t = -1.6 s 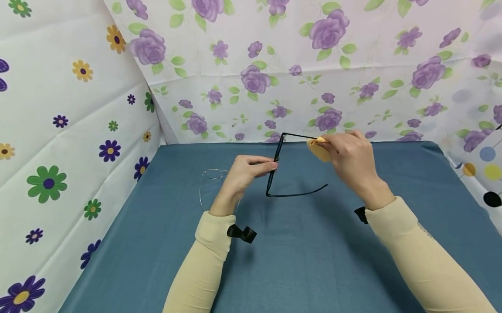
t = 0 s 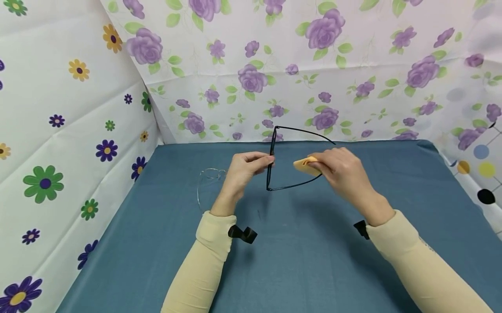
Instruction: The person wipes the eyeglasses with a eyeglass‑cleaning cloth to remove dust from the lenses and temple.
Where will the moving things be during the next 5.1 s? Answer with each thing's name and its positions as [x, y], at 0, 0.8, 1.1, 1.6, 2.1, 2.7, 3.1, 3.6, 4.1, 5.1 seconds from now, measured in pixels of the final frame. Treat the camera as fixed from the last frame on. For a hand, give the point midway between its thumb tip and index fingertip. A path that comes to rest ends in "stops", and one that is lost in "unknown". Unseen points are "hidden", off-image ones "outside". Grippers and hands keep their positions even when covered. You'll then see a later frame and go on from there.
yellow cleaning cloth: [307, 166] [278, 191] [276, 186] [280, 182] [287, 183] [306, 176] [313, 177] [321, 167] [284, 192] [308, 180]
right hand: [306, 162] [273, 191] [275, 189] [283, 182] [289, 182] [304, 173] [312, 172] [322, 165] [279, 189] [306, 180]

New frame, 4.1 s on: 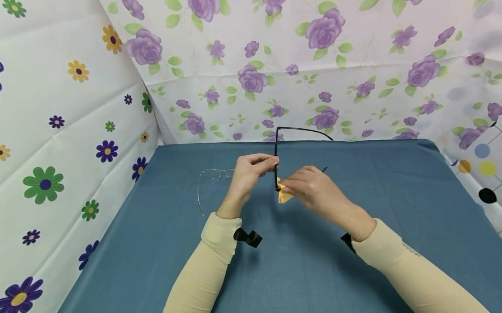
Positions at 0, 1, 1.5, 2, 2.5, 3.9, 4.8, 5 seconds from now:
black sunglasses: [276, 159] [264, 156] [265, 156] [277, 162] [279, 159] [282, 171] stops
yellow cleaning cloth: [284, 192] [308, 180] [324, 179] [323, 172] [310, 149] [301, 149] [299, 171] [300, 175]
left hand: [274, 160] [264, 155] [264, 155] [275, 162] [275, 160] [280, 169] stops
right hand: [279, 189] [307, 180] [323, 170] [315, 159] [309, 151] [294, 159] [293, 169] [294, 167]

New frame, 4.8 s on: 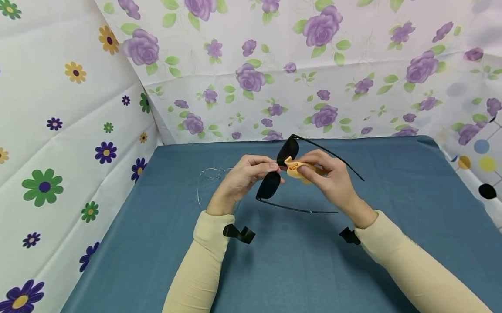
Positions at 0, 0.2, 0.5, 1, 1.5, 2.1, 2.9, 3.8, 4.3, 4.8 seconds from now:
black sunglasses: [279, 168] [282, 170] [284, 170] [280, 164] [285, 168] [281, 168] [281, 169] [280, 169] [284, 170] [280, 157]
yellow cleaning cloth: [298, 170] [299, 173] [299, 174] [307, 153] [300, 148] [286, 163] [296, 153] [296, 170] [298, 174] [306, 171]
left hand: [275, 168] [278, 169] [282, 170] [277, 165] [283, 168] [278, 167] [278, 170] [277, 169] [281, 170] [276, 157]
right hand: [293, 167] [293, 165] [294, 165] [306, 156] [298, 151] [286, 166] [292, 158] [293, 169] [297, 165] [305, 167]

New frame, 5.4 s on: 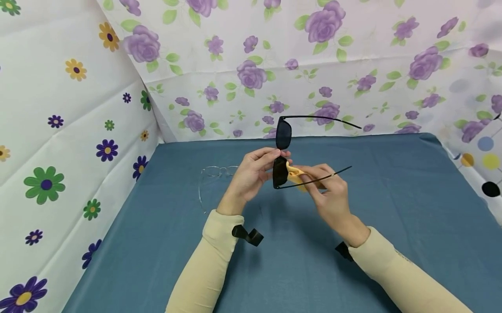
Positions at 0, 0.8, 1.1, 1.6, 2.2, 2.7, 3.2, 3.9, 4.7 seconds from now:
yellow cleaning cloth: [299, 176] [288, 174] [287, 175] [285, 192] [309, 177] [287, 173] [290, 177] [290, 192] [298, 193]
right hand: [293, 172] [288, 173] [285, 173] [282, 187] [305, 171] [285, 175] [288, 177] [285, 187] [296, 184]

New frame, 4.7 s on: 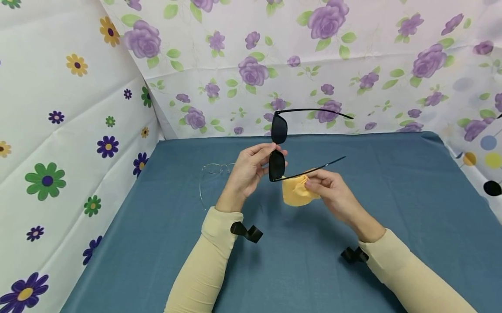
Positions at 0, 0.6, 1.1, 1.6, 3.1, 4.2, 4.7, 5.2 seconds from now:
yellow cleaning cloth: [299, 190] [317, 160] [314, 163] [299, 174] [308, 179] [323, 169] [347, 164] [348, 172]
right hand: [297, 182] [316, 154] [314, 158] [299, 170] [303, 175] [321, 162] [341, 154] [339, 163]

